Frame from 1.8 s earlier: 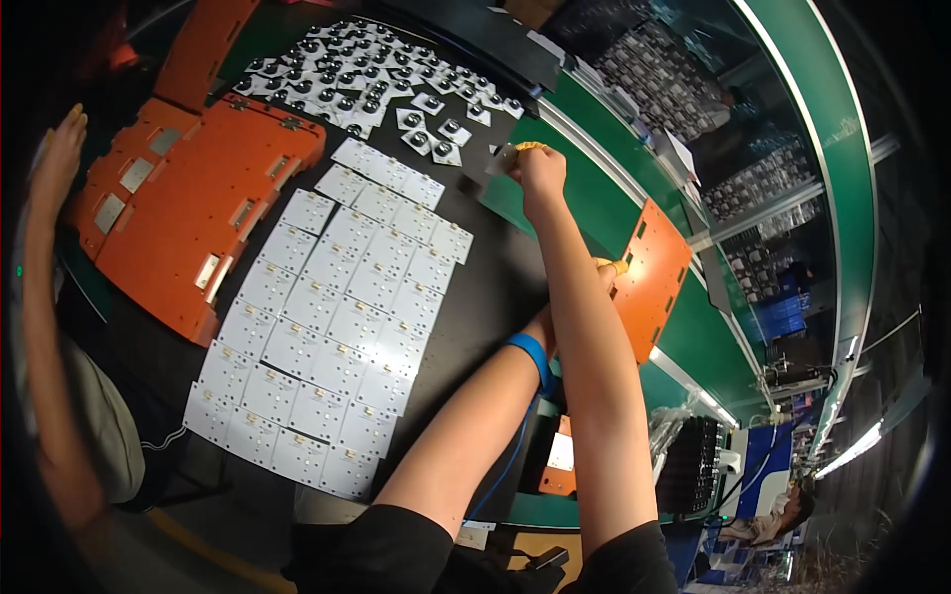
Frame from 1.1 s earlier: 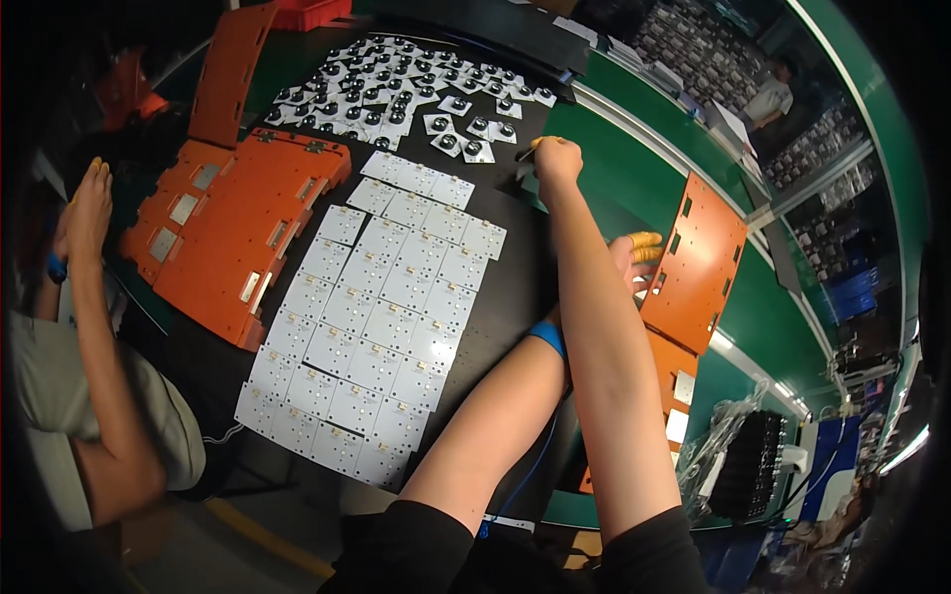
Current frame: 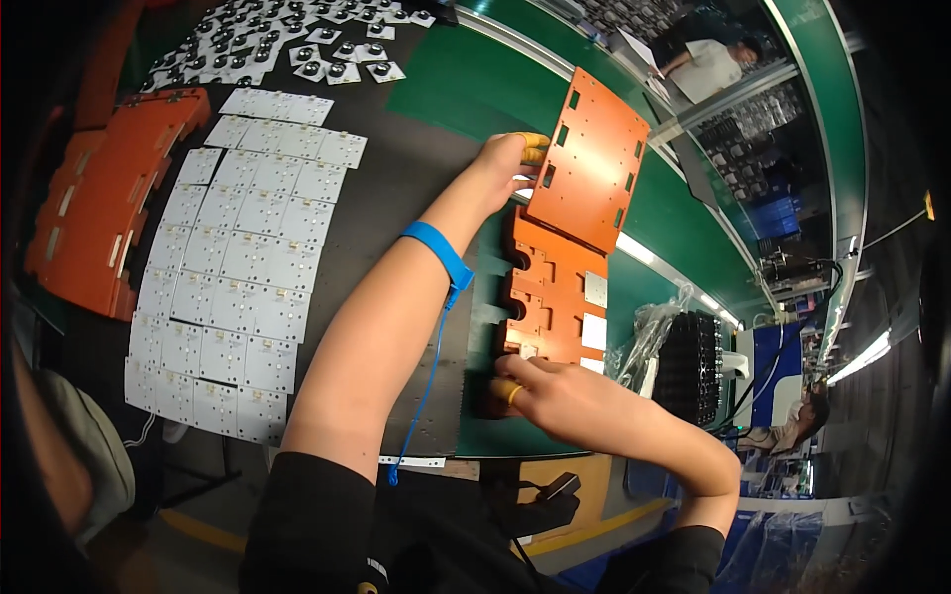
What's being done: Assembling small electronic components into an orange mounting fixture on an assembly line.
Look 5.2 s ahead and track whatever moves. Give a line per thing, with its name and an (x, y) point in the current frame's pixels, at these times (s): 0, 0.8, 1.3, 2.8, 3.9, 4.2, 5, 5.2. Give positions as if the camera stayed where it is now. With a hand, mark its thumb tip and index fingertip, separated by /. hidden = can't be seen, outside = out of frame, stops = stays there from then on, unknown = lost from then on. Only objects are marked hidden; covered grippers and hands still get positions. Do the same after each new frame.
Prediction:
white circuit board with black lens: (530, 356) (377, 90) stops
white circuit board with black lens: (594, 331) (594, 331) (594, 331) hidden hidden hidden (670, 175) (717, 212)
left hand: (531, 139)/(552, 142) (524, 143)/(545, 143) (532, 138)/(550, 138) (522, 147)/(545, 147) (532, 146)/(545, 155) stops
right hand: (533, 402)/(516, 387) (391, 74)/(381, 62) (396, 83)/(394, 67) (631, 199)/(640, 210) (650, 311)/(662, 319) (619, 221)/(623, 220) (637, 198)/(632, 186) (650, 211)/(639, 199)

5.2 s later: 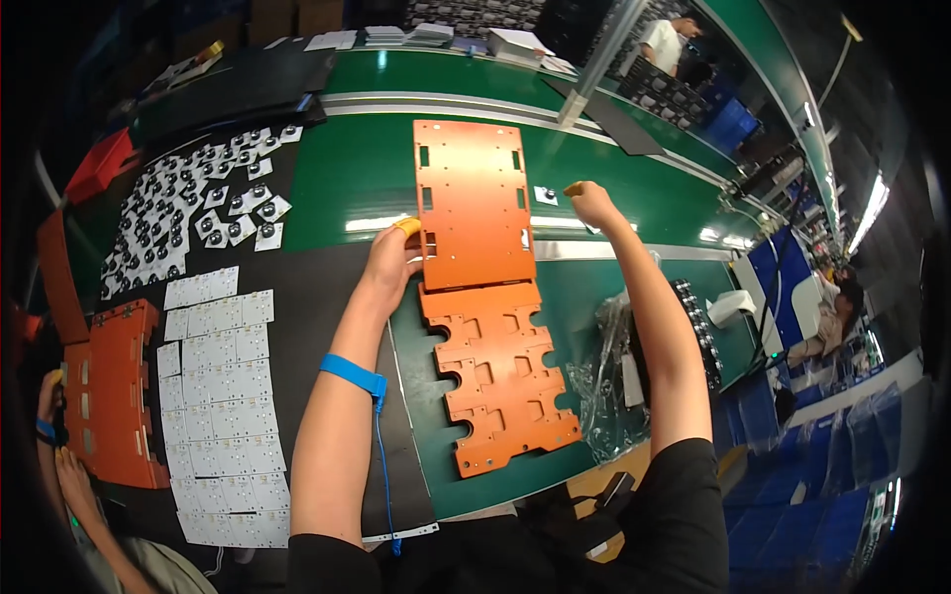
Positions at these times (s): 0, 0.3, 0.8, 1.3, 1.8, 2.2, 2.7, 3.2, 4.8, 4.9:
white circuit board with black lens: (545, 408) (545, 408) (536, 230) (565, 223) (596, 241) stops
white circuit board with silver back: (257, 307) (257, 307) (257, 307) (257, 307) (257, 307) (257, 307) (257, 307) (257, 307) (284, 299) (271, 295)
left hand: (410, 222)/(431, 222) (406, 223)/(426, 220) (412, 224)/(432, 220) (412, 224)/(427, 226) (399, 230)/(419, 219) (414, 224)/(431, 219) (435, 217)/(441, 232) (435, 215)/(446, 216) (407, 221)/(427, 206) (414, 219)/(434, 205)
right hand: (574, 201)/(561, 194) (577, 301)/(563, 291) (541, 250)/(538, 237) (532, 231)/(532, 212) (540, 249)/(535, 244) (614, 363)/(603, 352) (704, 345)/(712, 338) (671, 348)/(677, 343) (287, 281)/(298, 279) (289, 266)/(301, 266)

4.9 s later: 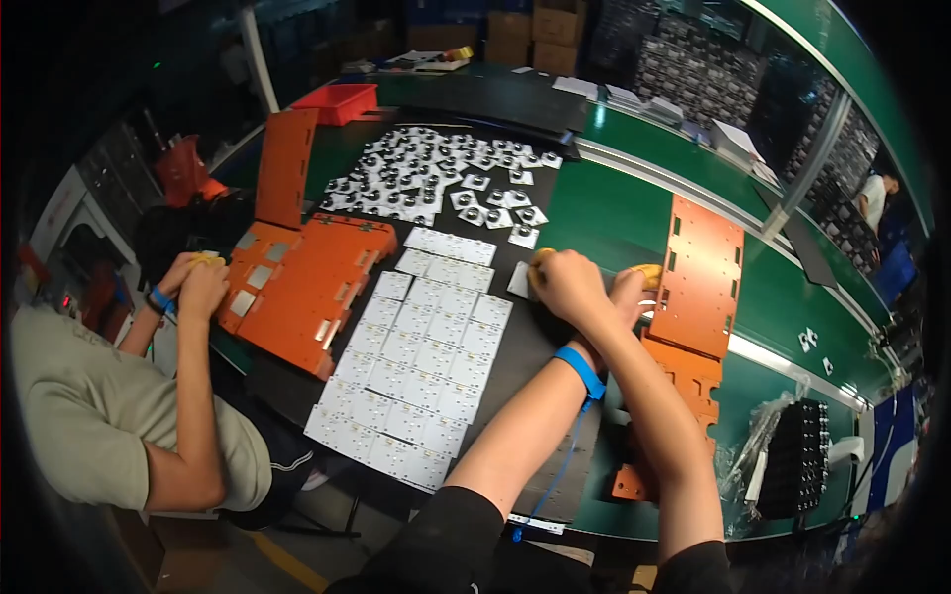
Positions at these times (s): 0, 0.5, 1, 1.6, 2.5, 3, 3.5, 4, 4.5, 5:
white circuit board with silver back: (522, 281) (694, 323) (727, 360) (708, 349) (714, 352) (717, 355) (718, 356) (722, 359) (712, 350) (729, 405)
left hand: (651, 276)/(669, 270) (654, 268)/(655, 262) (721, 368)/(722, 365) (702, 341)/(707, 345) (697, 364)/(708, 346) (697, 366)/(707, 350) (697, 368)/(708, 353) (699, 370)/(713, 355) (707, 367)/(712, 351) (708, 397)/(731, 386)
right hand: (547, 266)/(555, 271) (703, 316)/(701, 312) (729, 365)/(724, 361) (723, 362)/(724, 351) (697, 382)/(711, 366) (703, 379)/(720, 367) (703, 379)/(720, 367) (705, 380)/(721, 368) (717, 376)/(719, 359) (737, 397)/(718, 400)

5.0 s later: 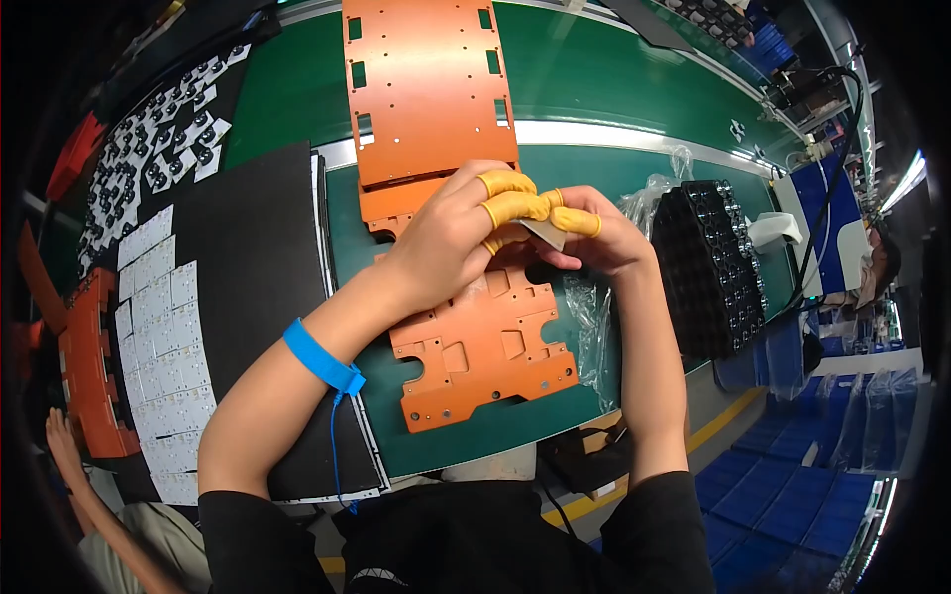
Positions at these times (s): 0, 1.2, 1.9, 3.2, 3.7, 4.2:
white circuit board with silver back: (544, 232) (517, 217) hidden hidden hidden hidden
white circuit board with silver back: (183, 282) (183, 282) (183, 282) (183, 282) (199, 282) (495, 136)
left hand: (505, 231)/(533, 204) (486, 238)/(499, 226) (500, 244)/(513, 231) (533, 240)/(532, 224) (546, 246)/(536, 219) (510, 223)/(520, 212)
right hand: (556, 213)/(530, 225) (555, 175)/(563, 176) (724, 195)/(723, 169) (218, 248)/(220, 238) (213, 253)/(211, 238) (517, 131)/(515, 130)

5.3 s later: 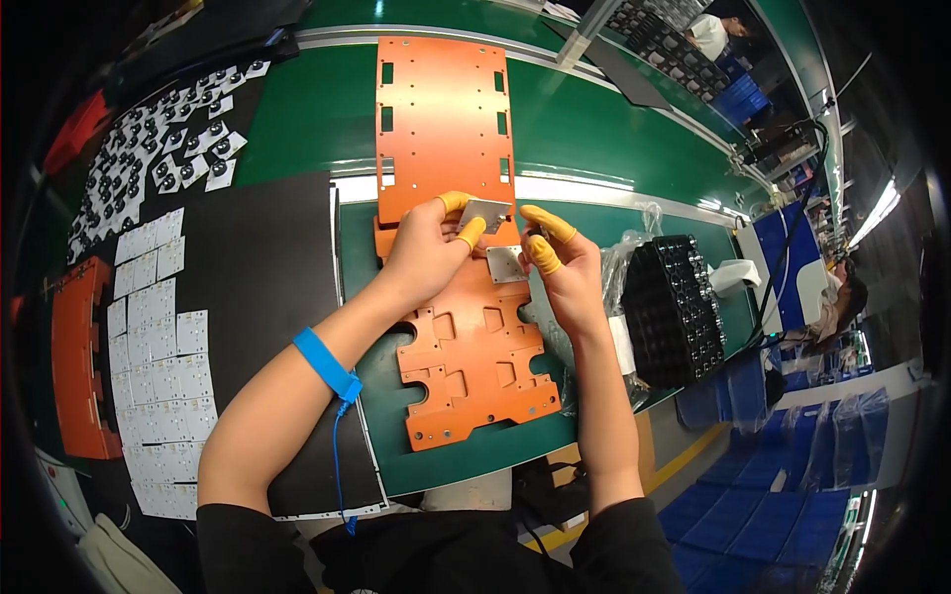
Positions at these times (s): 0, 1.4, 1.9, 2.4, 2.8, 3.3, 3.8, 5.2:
white circuit board with silver back: (484, 215) (502, 214) (513, 220) (506, 213) (514, 224) (465, 208) (390, 262) (382, 263)
white circuit board with silver back: (192, 333) (192, 333) (192, 333) (192, 333) (192, 333) (192, 333) (192, 333) (279, 263)
small black lens: (533, 230) (507, 234) (512, 234) (505, 226) (506, 237) (452, 202) hidden hidden
left hand: (478, 220)/(483, 212) (486, 226)/(494, 209) (494, 233)/(500, 220) (500, 234)/(505, 207) (507, 238)/(512, 213) (449, 214)/(446, 194) (379, 259)/(372, 288) (276, 282)/(285, 236)
right hand: (529, 239)/(521, 218) (504, 253)/(516, 226) (508, 250)/(518, 227) (508, 249)/(529, 219) (521, 241)/(520, 208) (528, 226)/(505, 208) (507, 232)/(485, 227) (485, 243)/(470, 238)

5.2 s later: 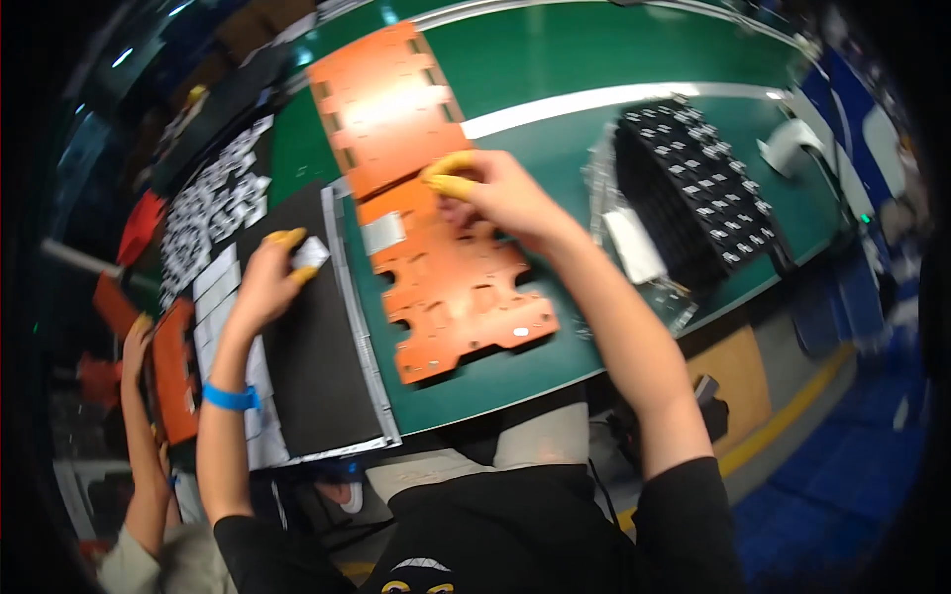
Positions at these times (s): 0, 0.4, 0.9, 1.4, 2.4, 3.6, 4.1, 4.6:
white circuit board with silver back: (309, 255) (350, 224) (436, 200) (412, 182) (415, 176) (423, 190) (414, 193) hidden
small black lens: hidden hidden (713, 156) (477, 186) (433, 191) (426, 191) (430, 193) hidden
left hand: (310, 270)/(308, 234) (351, 236)/(350, 217) (435, 204)/(433, 185) (420, 196)/(416, 174) (421, 203)/(418, 171) (424, 204)/(417, 175) (430, 210)/(418, 178) (442, 232)/(438, 199)
right hand: (435, 182)/(431, 183) (482, 165)/(481, 152) (713, 163)/(719, 150) (486, 197)/(481, 166) (443, 203)/(441, 180) (455, 174)/(451, 164) (447, 186)/(456, 176) (447, 191)/(445, 196)

